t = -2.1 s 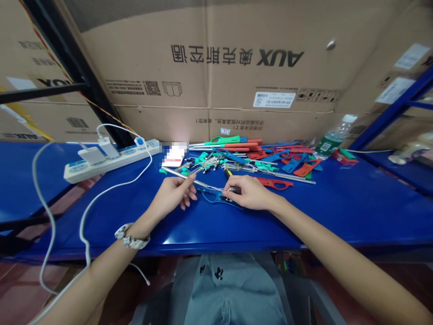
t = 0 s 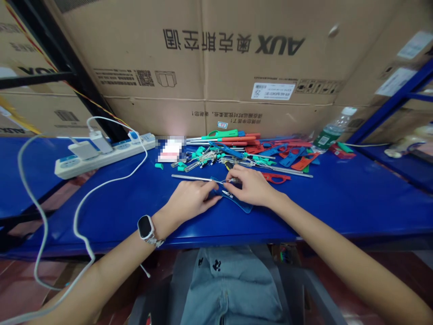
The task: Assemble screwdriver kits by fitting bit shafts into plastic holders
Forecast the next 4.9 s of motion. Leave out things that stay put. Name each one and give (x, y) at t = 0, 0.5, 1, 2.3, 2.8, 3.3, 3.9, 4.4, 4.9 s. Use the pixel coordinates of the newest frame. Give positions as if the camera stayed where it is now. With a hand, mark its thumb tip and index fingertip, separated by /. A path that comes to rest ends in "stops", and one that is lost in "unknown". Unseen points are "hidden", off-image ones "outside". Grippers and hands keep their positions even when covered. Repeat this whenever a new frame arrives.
long silver metal shaft with wired mechanism: (206, 180) (204, 175) (208, 174) (207, 181) (201, 186) (196, 181) stops
blue plastic handle shell: (233, 198) (233, 198) (233, 198) (233, 198) (228, 194) (217, 183) stops
left hand: (219, 194)/(215, 192) (215, 180)/(216, 182) (221, 177)/(220, 180) (218, 186)/(220, 181) (220, 184)/(218, 189) (213, 185)/(210, 178) (212, 188)/(208, 180) (209, 176)/(208, 178) (209, 176)/(205, 184)
right hand: (225, 184)/(227, 184) (223, 174)/(223, 175) (233, 182)/(225, 181) (232, 188)/(231, 187) (230, 195)/(232, 196) (220, 184)/(222, 184) (224, 176)/(221, 175) (225, 171)/(213, 168) (226, 179)/(217, 180)

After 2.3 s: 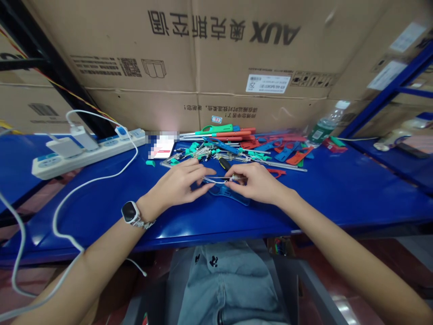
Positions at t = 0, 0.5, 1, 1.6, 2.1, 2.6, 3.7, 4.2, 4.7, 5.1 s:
long silver metal shaft with wired mechanism: (202, 178) (196, 183) (189, 178) stops
blue plastic handle shell: (228, 192) (223, 190) (212, 180) stops
left hand: (212, 183)/(215, 177) (215, 180)/(213, 186) (208, 182)/(205, 174) (207, 185)/(202, 176) (204, 172)/(202, 174) (203, 172)/(200, 181) (201, 180)/(200, 174) (193, 184)/(200, 175) (196, 184)/(200, 173) (196, 174)/(200, 175)
right hand: (227, 184)/(226, 183) (225, 191)/(228, 192) (215, 180)/(217, 180) (219, 172)/(216, 172) (220, 167)/(207, 165) (221, 176)/(212, 176) (214, 180)/(214, 180) stops

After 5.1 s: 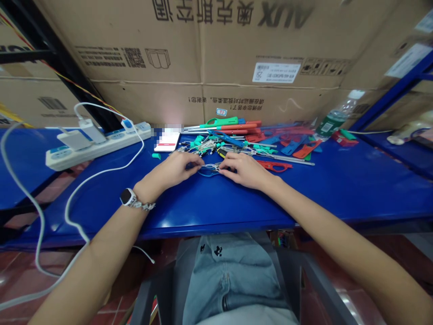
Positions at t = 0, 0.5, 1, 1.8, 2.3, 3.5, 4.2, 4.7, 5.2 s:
left hand: (201, 167)/(205, 168) (207, 169)/(213, 165) (210, 174)/(218, 170) (215, 175)/(219, 171) (215, 174)/(222, 171) (211, 168)/(209, 167) (214, 168)/(214, 172) (215, 173)/(215, 174) (216, 176)/(215, 180)
right hand: (220, 171)/(218, 171) (223, 169)/(218, 170) (224, 171)/(219, 173) (223, 161)/(226, 161) (227, 165)/(227, 163) (223, 167)/(224, 168) (223, 165)/(224, 168) (224, 167)/(223, 168) (226, 170)/(223, 168)

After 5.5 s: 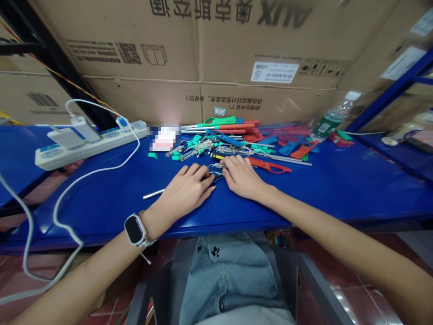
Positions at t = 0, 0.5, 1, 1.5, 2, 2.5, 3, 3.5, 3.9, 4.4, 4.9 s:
long silver metal shaft with wired mechanism: (189, 181) (187, 181) (189, 180) (188, 173) (187, 171) (189, 171) (190, 172) (189, 171) (191, 173) stops
left hand: (214, 185)/(213, 180) (210, 175)/(206, 179) (212, 175)/(209, 182) (204, 172)/(205, 170) (201, 171)/(203, 170) (198, 168)/(202, 171) (200, 169)/(203, 173) (205, 172)/(207, 170) (204, 171)/(209, 170) (204, 170)/(211, 169) (211, 180)/(211, 169)
right hand: (224, 169)/(220, 168) (224, 170)/(219, 169) (224, 170)/(219, 170) (219, 166)/(221, 167) (215, 164)/(221, 168) (217, 167)/(222, 168) (219, 167)/(216, 164) (219, 165)/(214, 164) (224, 169)/(220, 169) (229, 171)/(226, 169) (230, 172)/(224, 170)

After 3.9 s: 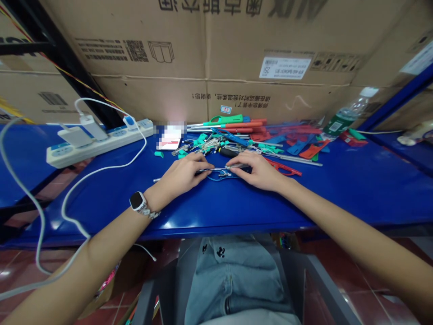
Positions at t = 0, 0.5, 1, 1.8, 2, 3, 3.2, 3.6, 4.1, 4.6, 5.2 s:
left hand: (210, 170)/(215, 169) (210, 170)/(217, 168) (217, 180)/(218, 168) (218, 177)/(218, 168) (217, 178)/(219, 168) (209, 168)/(210, 164) (205, 169)/(207, 167) (203, 168)/(207, 170) (203, 167)/(205, 174) (205, 169)/(205, 174) (206, 174)/(207, 176)
right hand: (231, 169)/(226, 169) (236, 171)/(233, 169) (237, 172)/(230, 169) (234, 176)/(228, 170) (234, 177)/(228, 168) (236, 180)/(227, 166) (232, 174)/(227, 168) (215, 167)/(214, 169) (218, 166)/(217, 172) (219, 167)/(219, 173) (220, 173)/(216, 175)

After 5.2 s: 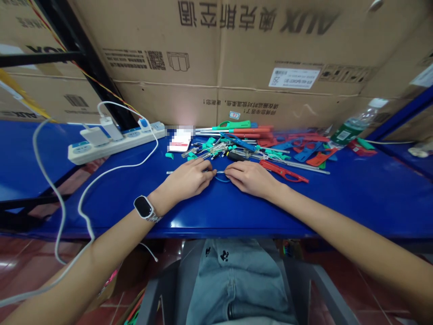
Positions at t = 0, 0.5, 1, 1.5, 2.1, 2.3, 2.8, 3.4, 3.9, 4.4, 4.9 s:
left hand: (215, 176)/(215, 179) (218, 174)/(220, 175) (215, 174)/(218, 176) (219, 171)/(219, 176) (216, 170)/(216, 175) (217, 172)/(219, 174) (216, 169)/(217, 175) (218, 179)/(223, 175) stops
right hand: (228, 176)/(223, 177) (227, 176)/(224, 178) (228, 176)/(226, 177) (230, 175)/(228, 179) (229, 175)/(227, 178) (229, 175)/(227, 179) (230, 175)/(227, 179) (231, 172)/(229, 175) (234, 171)/(231, 173) (234, 170)/(232, 172) (232, 173)/(233, 169)

